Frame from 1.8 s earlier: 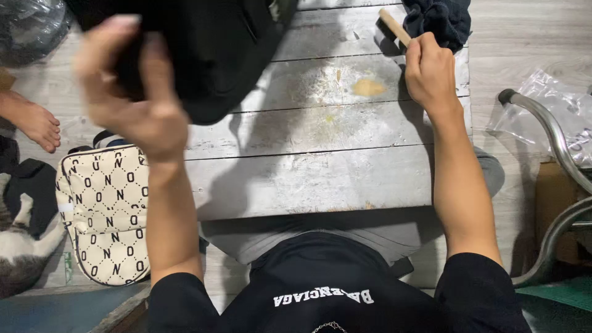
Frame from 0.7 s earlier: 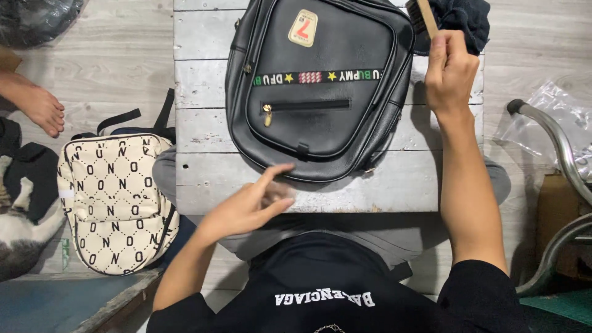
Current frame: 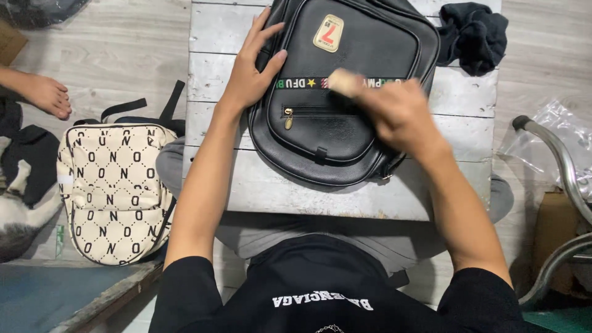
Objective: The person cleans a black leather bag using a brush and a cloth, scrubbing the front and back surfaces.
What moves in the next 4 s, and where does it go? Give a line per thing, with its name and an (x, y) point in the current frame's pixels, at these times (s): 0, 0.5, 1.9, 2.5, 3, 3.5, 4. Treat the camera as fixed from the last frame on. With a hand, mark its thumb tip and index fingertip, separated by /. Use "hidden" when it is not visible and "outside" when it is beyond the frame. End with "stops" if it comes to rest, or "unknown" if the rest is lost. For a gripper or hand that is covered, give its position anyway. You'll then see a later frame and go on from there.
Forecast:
wooden brush: (356, 89) (335, 104) (300, 112) (300, 103) (307, 129) (325, 119) (339, 105)
left hand: (285, 53)/(284, 26) (295, 62)/(288, 31) stops
right hand: (378, 101)/(354, 87) (362, 115)/(336, 104) (317, 120)/(295, 104) (312, 111)/(293, 94) (338, 128)/(302, 123) (346, 133)/(321, 115) (347, 113)/(336, 99)

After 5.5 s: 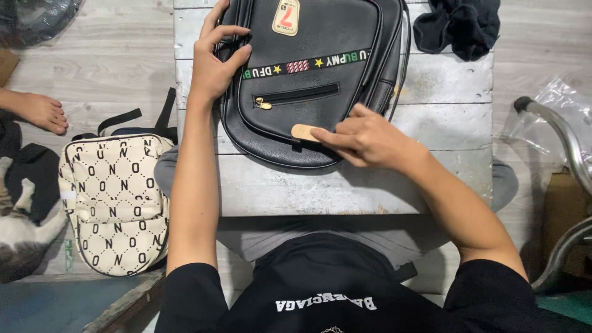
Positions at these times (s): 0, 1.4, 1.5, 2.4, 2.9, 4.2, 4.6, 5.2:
black leather backpack: (310, 67) (308, 65) (308, 65) (310, 66) (317, 67) (329, 73) stops
wooden brush: (316, 135) (352, 72) (319, 126) (312, 131) (308, 137) (368, 46) (364, 45) (365, 41)
left hand: (248, 47)/(247, 33) (246, 46)/(246, 33) (248, 46)/(246, 31) (249, 47)/(249, 34) (259, 53)/(263, 40) (282, 65)/(277, 32) stops
right hand: (331, 147)/(310, 131) (367, 92)/(352, 76) (336, 135)/(316, 128) (324, 142)/(307, 126) (320, 147)/(302, 132) (371, 64)/(381, 34) (370, 64)/(373, 38) (373, 61)/(375, 35)

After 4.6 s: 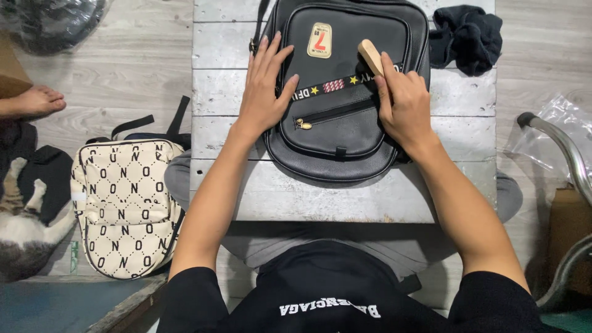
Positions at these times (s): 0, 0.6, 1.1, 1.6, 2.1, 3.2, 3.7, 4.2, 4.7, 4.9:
black leather backpack: (342, 85) (343, 84) (344, 84) (344, 84) (344, 84) (342, 84) (343, 86) (336, 81) (326, 72) (336, 78)
wooden brush: (375, 61) (376, 57) (375, 57) (375, 57) (375, 57) (376, 58) (387, 52) (403, 42) (391, 53) (387, 56)
left hand: (297, 76)/(293, 47) (298, 79)/(290, 47) (298, 79)/(290, 47) (299, 79)/(289, 46) (298, 79)/(290, 47) (299, 45)/(292, 15) (329, 36)/(313, 13) (308, 10)/(293, 6) (255, 52)/(235, 48) (275, 66)/(241, 50)
right hand: (380, 79)/(383, 55) (383, 77)/(385, 52) (382, 76)/(384, 51) (383, 76)/(384, 51) (383, 76)/(384, 51) (383, 76)/(384, 52) (393, 72)/(397, 48) (405, 65)/(414, 39) (397, 70)/(402, 44) (393, 71)/(398, 47)

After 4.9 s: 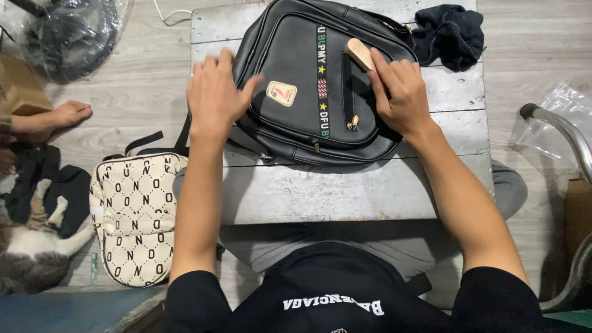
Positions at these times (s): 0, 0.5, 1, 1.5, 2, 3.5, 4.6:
wooden brush: (364, 58) (340, 57) (335, 68) (333, 94) (337, 132) (346, 77) (355, 122)
left hand: (262, 77)/(230, 65) (259, 68)/(251, 44) (259, 70)/(253, 47) (260, 70)/(257, 50) (260, 71)/(257, 51) (262, 72)/(259, 50) (261, 71)/(262, 56)
right hand: (372, 73)/(372, 49) (346, 67)/(343, 40) (330, 83)/(332, 50) (334, 109)/(332, 87) (342, 148)/(333, 115) (349, 98)/(346, 59) (351, 134)/(351, 105)

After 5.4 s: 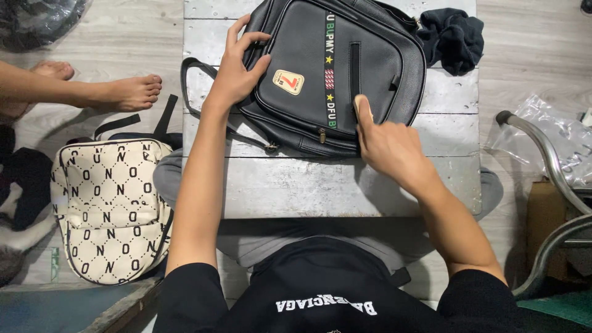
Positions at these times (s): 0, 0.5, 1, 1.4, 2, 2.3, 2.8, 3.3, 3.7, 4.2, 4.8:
wooden brush: (364, 115) (353, 73) (378, 70) (387, 89) (373, 125) (370, 118) (388, 117) (359, 99) (367, 122) (370, 80) (375, 127)
right hand: (359, 130)/(358, 96) (355, 95)/(353, 56) (373, 89)/(379, 52) (380, 105)/(387, 71) (369, 138)/(367, 109) (363, 136)/(367, 102) (385, 133)/(383, 99) (356, 117)/(353, 85) (368, 139)/(361, 116) (366, 100)/(367, 66) (384, 138)/(384, 115)

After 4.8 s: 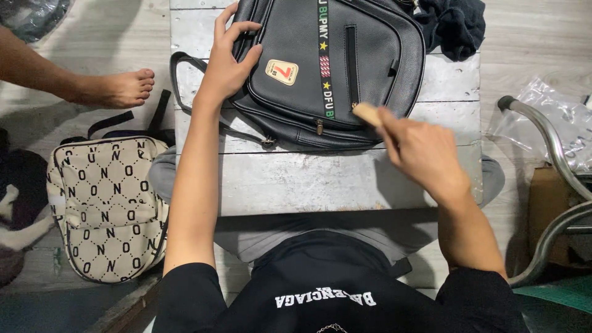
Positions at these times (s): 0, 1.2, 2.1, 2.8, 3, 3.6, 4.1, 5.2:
wooden brush: (373, 117) (357, 63) (348, 40) (348, 48) (350, 80) (347, 100) (347, 38) (329, 60)
left hand: (258, 47)/(259, 28) (257, 47)/(258, 30) (257, 46)/(258, 28) (256, 47)/(257, 29) (256, 47)/(258, 29) (262, 49)/(265, 34) (261, 50)/(264, 32) (245, 43)/(258, 37)
right hand: (382, 128)/(382, 105) (356, 80)/(366, 53) (341, 84)/(360, 63) (355, 80)/(360, 74) (358, 106)/(371, 96) (356, 128)/(362, 118) (344, 75)/(369, 63) (335, 87)/(329, 48)

